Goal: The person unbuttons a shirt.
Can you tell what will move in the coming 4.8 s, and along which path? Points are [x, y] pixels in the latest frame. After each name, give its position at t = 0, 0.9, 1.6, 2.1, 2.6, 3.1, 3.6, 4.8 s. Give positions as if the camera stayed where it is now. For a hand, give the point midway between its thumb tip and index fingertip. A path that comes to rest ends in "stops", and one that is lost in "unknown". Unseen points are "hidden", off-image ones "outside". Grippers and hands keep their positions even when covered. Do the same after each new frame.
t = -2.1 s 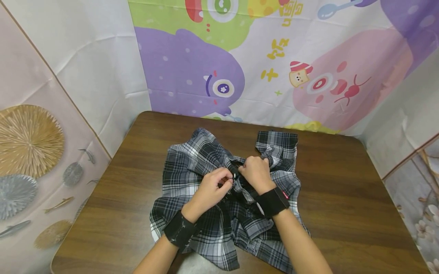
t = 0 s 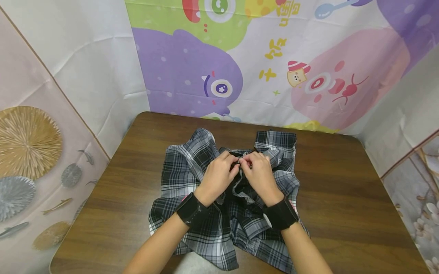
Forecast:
left hand: [235, 162] [234, 162] [231, 162] [223, 164] [220, 169] [219, 176] [215, 175] [219, 152]
right hand: [239, 159] [240, 160] [242, 161] [243, 169] [240, 179] [240, 184] [243, 180] [253, 163]

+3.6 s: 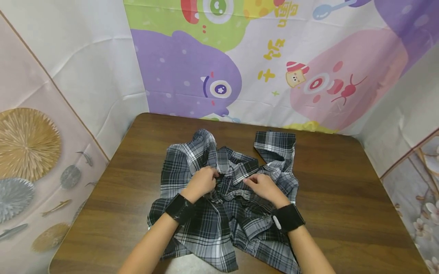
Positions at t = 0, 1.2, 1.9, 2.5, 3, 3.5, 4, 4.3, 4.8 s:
black and gray plaid shirt: [228, 204] [229, 205] [229, 205] [229, 201] [230, 193] stops
left hand: [214, 175] [218, 152] [216, 157] [216, 143] [215, 126] [217, 127] [213, 154] [208, 160] [211, 156]
right hand: [242, 180] [252, 164] [251, 170] [258, 152] [264, 127] [256, 133] [250, 168] [248, 175] [248, 176]

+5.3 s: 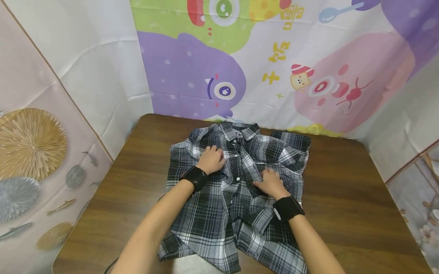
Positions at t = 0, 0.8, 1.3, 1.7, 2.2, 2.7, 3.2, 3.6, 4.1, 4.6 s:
left hand: [222, 158] [219, 180] [214, 191] [190, 199] [167, 209] [156, 207] [194, 196] [202, 182] [205, 178] [213, 208]
right hand: [254, 176] [240, 183] [238, 194] [251, 210] [255, 207] [249, 214] [262, 202] [270, 193] [272, 185] [235, 206]

